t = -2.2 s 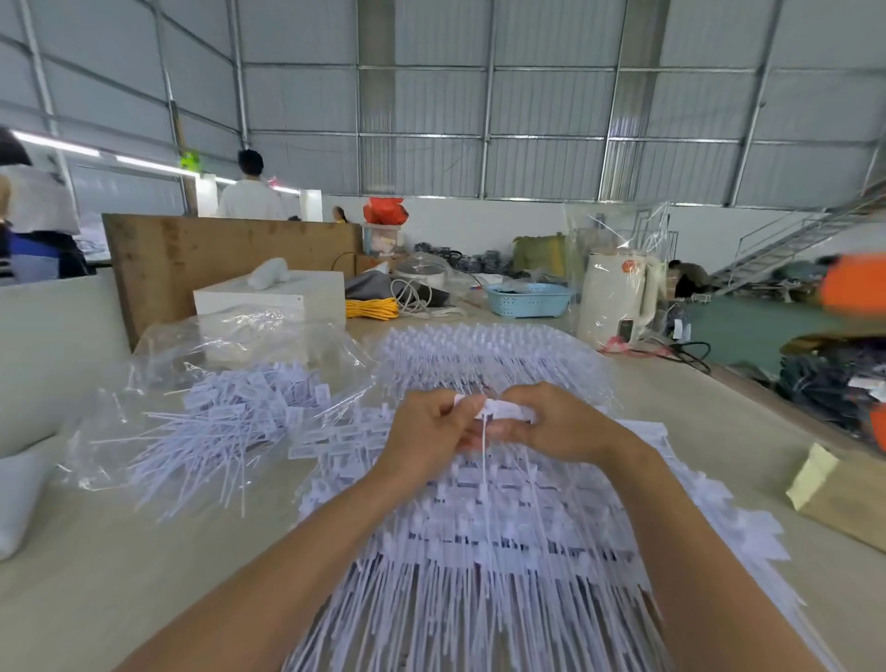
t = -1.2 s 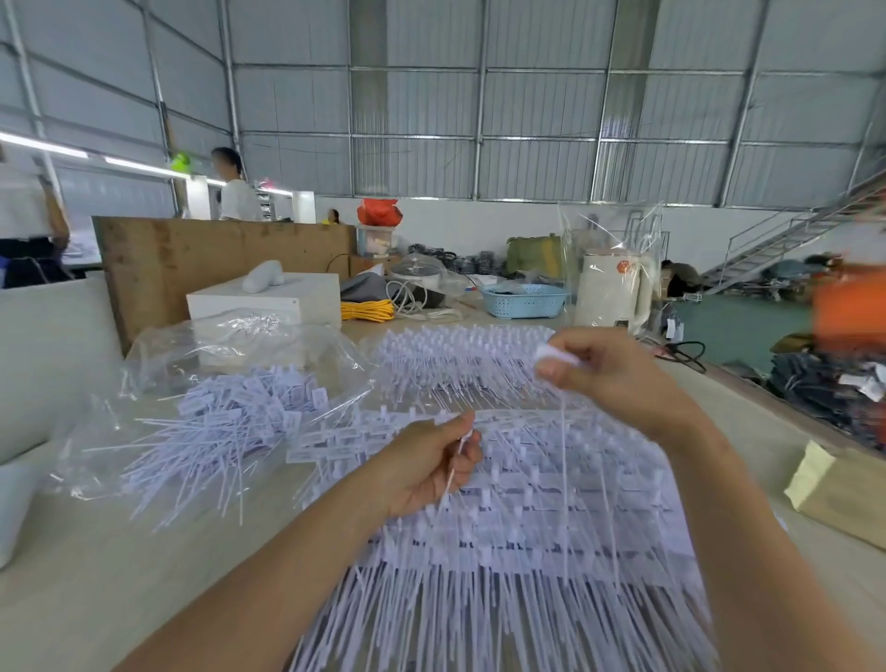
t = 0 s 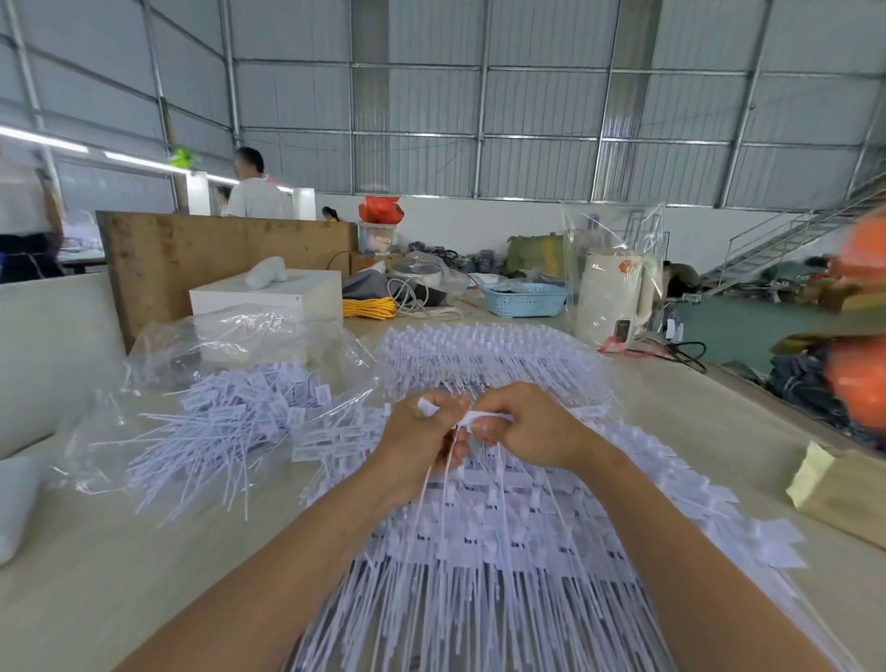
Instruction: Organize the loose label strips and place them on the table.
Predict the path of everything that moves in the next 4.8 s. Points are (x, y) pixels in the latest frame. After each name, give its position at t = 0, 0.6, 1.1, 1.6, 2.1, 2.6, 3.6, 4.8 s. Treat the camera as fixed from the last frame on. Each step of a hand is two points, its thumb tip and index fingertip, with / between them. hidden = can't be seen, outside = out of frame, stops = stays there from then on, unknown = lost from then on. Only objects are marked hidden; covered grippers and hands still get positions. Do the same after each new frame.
short white label strip: (505, 417) (556, 337) (478, 390) (488, 429) (482, 437) (579, 368) (514, 419) (500, 412)
small bunch of white tags: (432, 413) (450, 430) (446, 428) (434, 412) (429, 412) (395, 390) (396, 369) hidden
left hand: (468, 398)/(456, 421) (457, 398)/(468, 425) (442, 379)/(480, 417) (469, 400)/(464, 427) (474, 425)/(451, 435) (425, 388)/(441, 405) (410, 387)/(408, 382) (327, 354)/(317, 345)
right hand: (474, 419)/(477, 436) (536, 334)/(539, 357) (473, 401)/(463, 413) (468, 432)/(470, 450) (465, 432)/(460, 445) (560, 365)/(572, 392) (494, 413)/(497, 423) (503, 411)/(495, 415)

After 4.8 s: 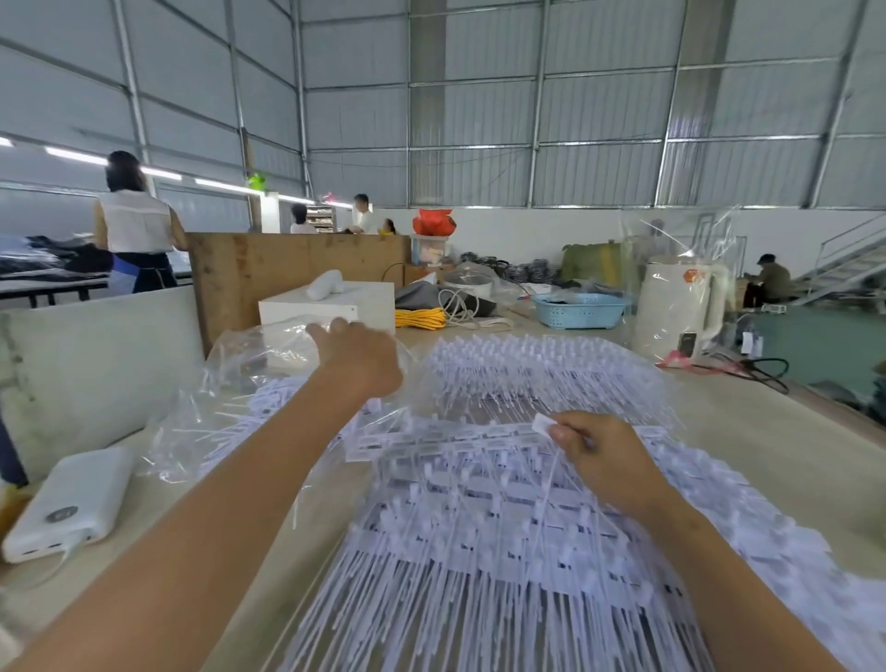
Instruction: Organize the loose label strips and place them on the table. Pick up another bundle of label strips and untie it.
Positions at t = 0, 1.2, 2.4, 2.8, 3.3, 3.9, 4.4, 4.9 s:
short white label strip: (548, 428) (621, 431) (560, 438) (718, 400) (561, 420) (581, 413) (524, 265) (310, 378)
left hand: (377, 364)/(369, 355) (562, 431)/(559, 448) (542, 415)/(540, 436) (542, 374)/(539, 399) (536, 365)/(586, 420) (595, 429)/(594, 432) (527, 317)/(551, 312) (272, 388)/(292, 376)
right hand: (551, 427)/(544, 431) (599, 428)/(614, 453) (541, 438)/(532, 457) (721, 358)/(722, 368) (531, 413)/(522, 401) (546, 419)/(553, 414) (613, 357)/(609, 360) (584, 392)/(587, 386)

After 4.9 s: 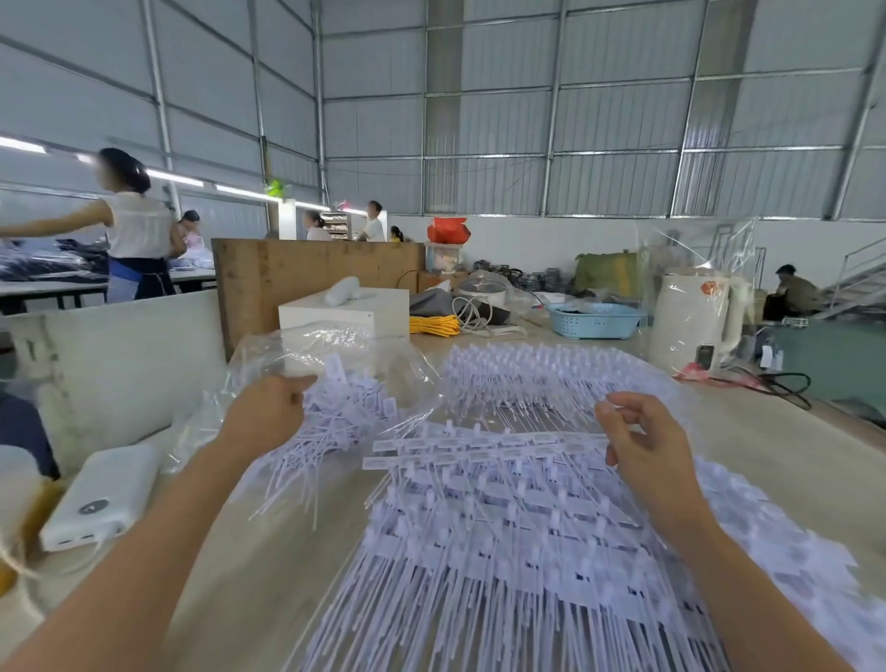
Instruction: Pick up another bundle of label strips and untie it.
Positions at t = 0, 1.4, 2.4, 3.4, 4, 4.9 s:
long white label strip: (485, 443) (525, 447) (560, 368) (601, 428) (598, 477) (674, 491)
left hand: (293, 391)/(312, 379) (461, 445)/(443, 451) (503, 398)/(489, 364) (484, 390)/(493, 411) (502, 457)/(506, 450) (500, 422)/(503, 415)
right hand: (601, 402)/(604, 396) (593, 450)/(590, 448) (682, 373)/(668, 342) (734, 424)/(705, 396) (748, 494)/(702, 483) (515, 440)/(523, 455)

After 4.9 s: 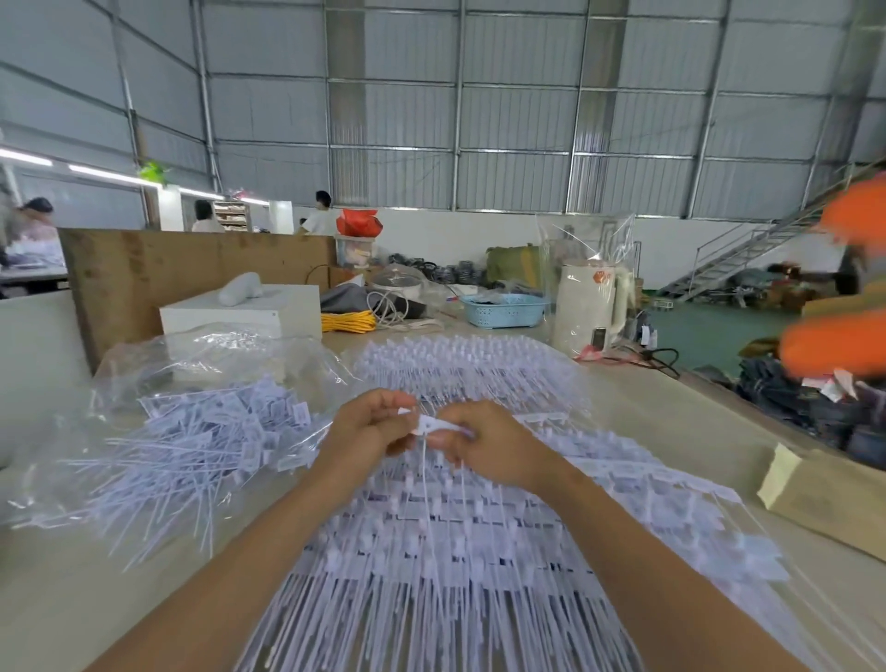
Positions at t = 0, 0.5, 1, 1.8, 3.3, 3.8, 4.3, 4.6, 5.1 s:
long white label strip: (574, 463) (576, 470) (605, 467) (652, 455) (622, 373) (508, 439) (512, 437) (517, 441) (570, 389)
bunch of white tags: hidden hidden hidden (416, 451) (432, 456) (417, 446) (400, 436) (400, 433) (385, 445)
left hand: (415, 417)/(418, 409) (434, 406)/(437, 459) (436, 425)/(410, 465) (437, 446)/(439, 448) (458, 439)/(456, 484) unknown
right hand: (430, 433)/(440, 446) (425, 441)/(412, 441) (429, 448)/(437, 457) (501, 361)/(494, 346) (521, 317)/(496, 303) (409, 434)/(392, 409) (435, 439)/(435, 447) (429, 445)/(429, 446) (468, 408)/(476, 418)

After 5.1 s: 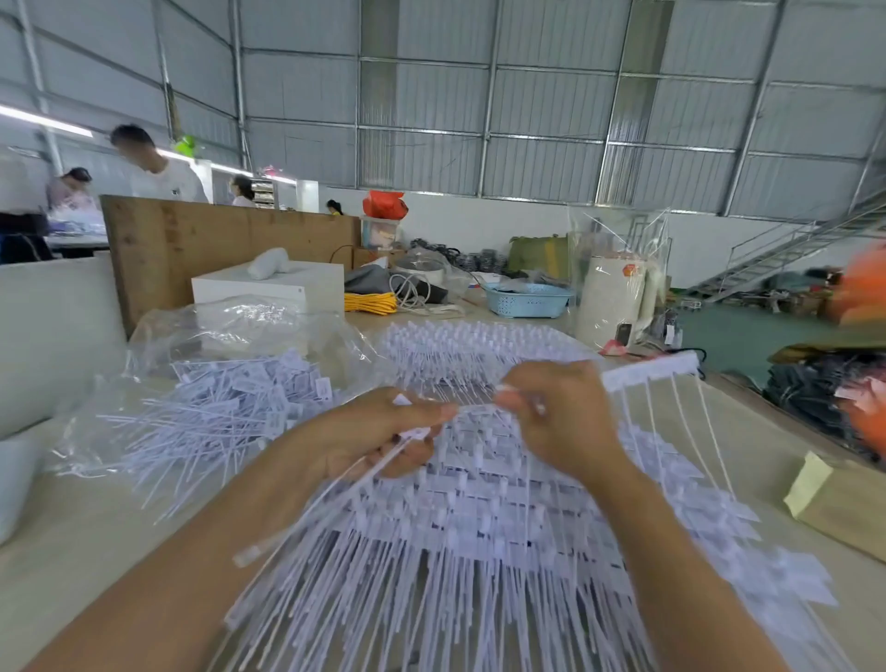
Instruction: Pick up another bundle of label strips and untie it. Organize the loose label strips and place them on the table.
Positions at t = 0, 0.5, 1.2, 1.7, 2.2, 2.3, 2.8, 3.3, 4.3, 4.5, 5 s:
long white label strip: (602, 381) (539, 403) (535, 390) (532, 402) (603, 366) (647, 368) (543, 386) (532, 403) (534, 408) (600, 369) (568, 367)
bunch of white tags: (411, 424) (435, 422) (423, 400) (428, 403) (432, 428) (424, 413) (439, 408) (439, 409) (442, 415) (425, 418) (432, 374)
left hand: (464, 404)/(432, 429) (446, 356)/(474, 403) (468, 376)/(460, 404) (481, 377)/(482, 416) (480, 397)/(454, 435) (462, 379)/(447, 416) (467, 366)/(490, 399) (484, 383)/(475, 415) (480, 398)/(473, 424) (468, 409)/(454, 430) (458, 396)/(450, 362)
right hand: (495, 393)/(502, 404) (449, 417)/(465, 403) (471, 407)/(488, 391) (471, 411)/(466, 408) (536, 394)/(538, 403) (559, 366)/(568, 374) (471, 400)/(486, 389) (490, 404)/(489, 399) (468, 425)/(461, 422) (537, 395)/(547, 406) (509, 379)/(515, 386)

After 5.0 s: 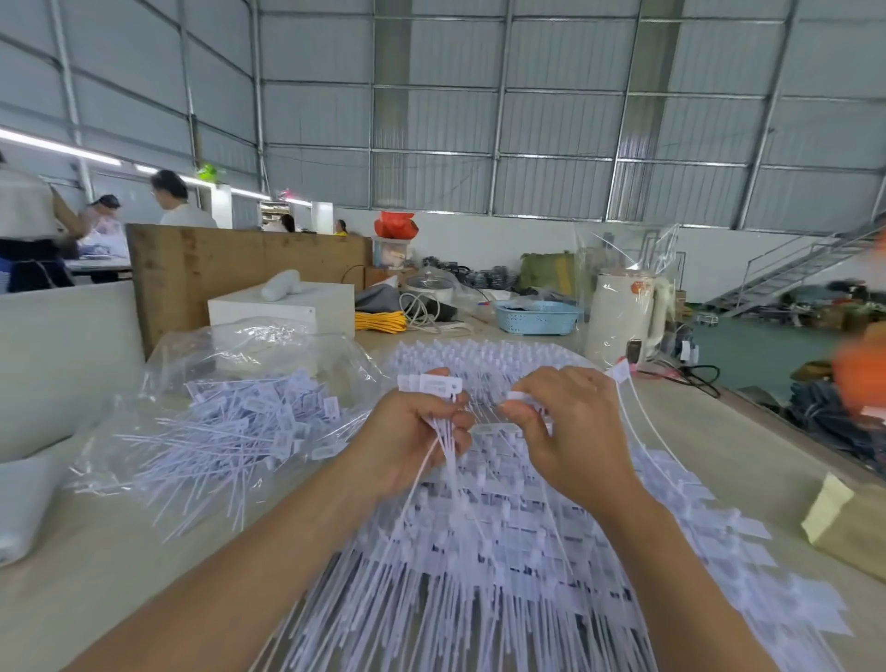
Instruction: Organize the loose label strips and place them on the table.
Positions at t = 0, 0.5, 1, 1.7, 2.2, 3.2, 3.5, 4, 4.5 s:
long white label strip: (568, 388) (560, 391) (550, 389) (539, 398) (491, 345) (470, 322) (517, 330) (509, 453) (546, 444)
bunch of white tags: (433, 395) (277, 343) hidden hidden hidden hidden hidden hidden hidden
large stack of white label strips: (521, 564) (521, 564) (521, 564) (521, 564) (521, 564) (520, 526) (512, 525) stops
left hand: (459, 416)/(451, 383) (276, 345)/(280, 351) (272, 387)/(281, 357) (530, 411)/(523, 426) (458, 366)/(474, 374) (419, 346)/(433, 358) (430, 356)/(429, 370) (460, 415)/(457, 433) (459, 405)/(457, 421)
right hand: (509, 400)/(515, 406) (506, 401)/(516, 405) (495, 383)/(505, 406) (494, 415)/(490, 411) (514, 424)/(551, 349) (587, 569)/(566, 483) (599, 548)/(587, 475) (484, 418)/(489, 417) (456, 423)/(457, 433)

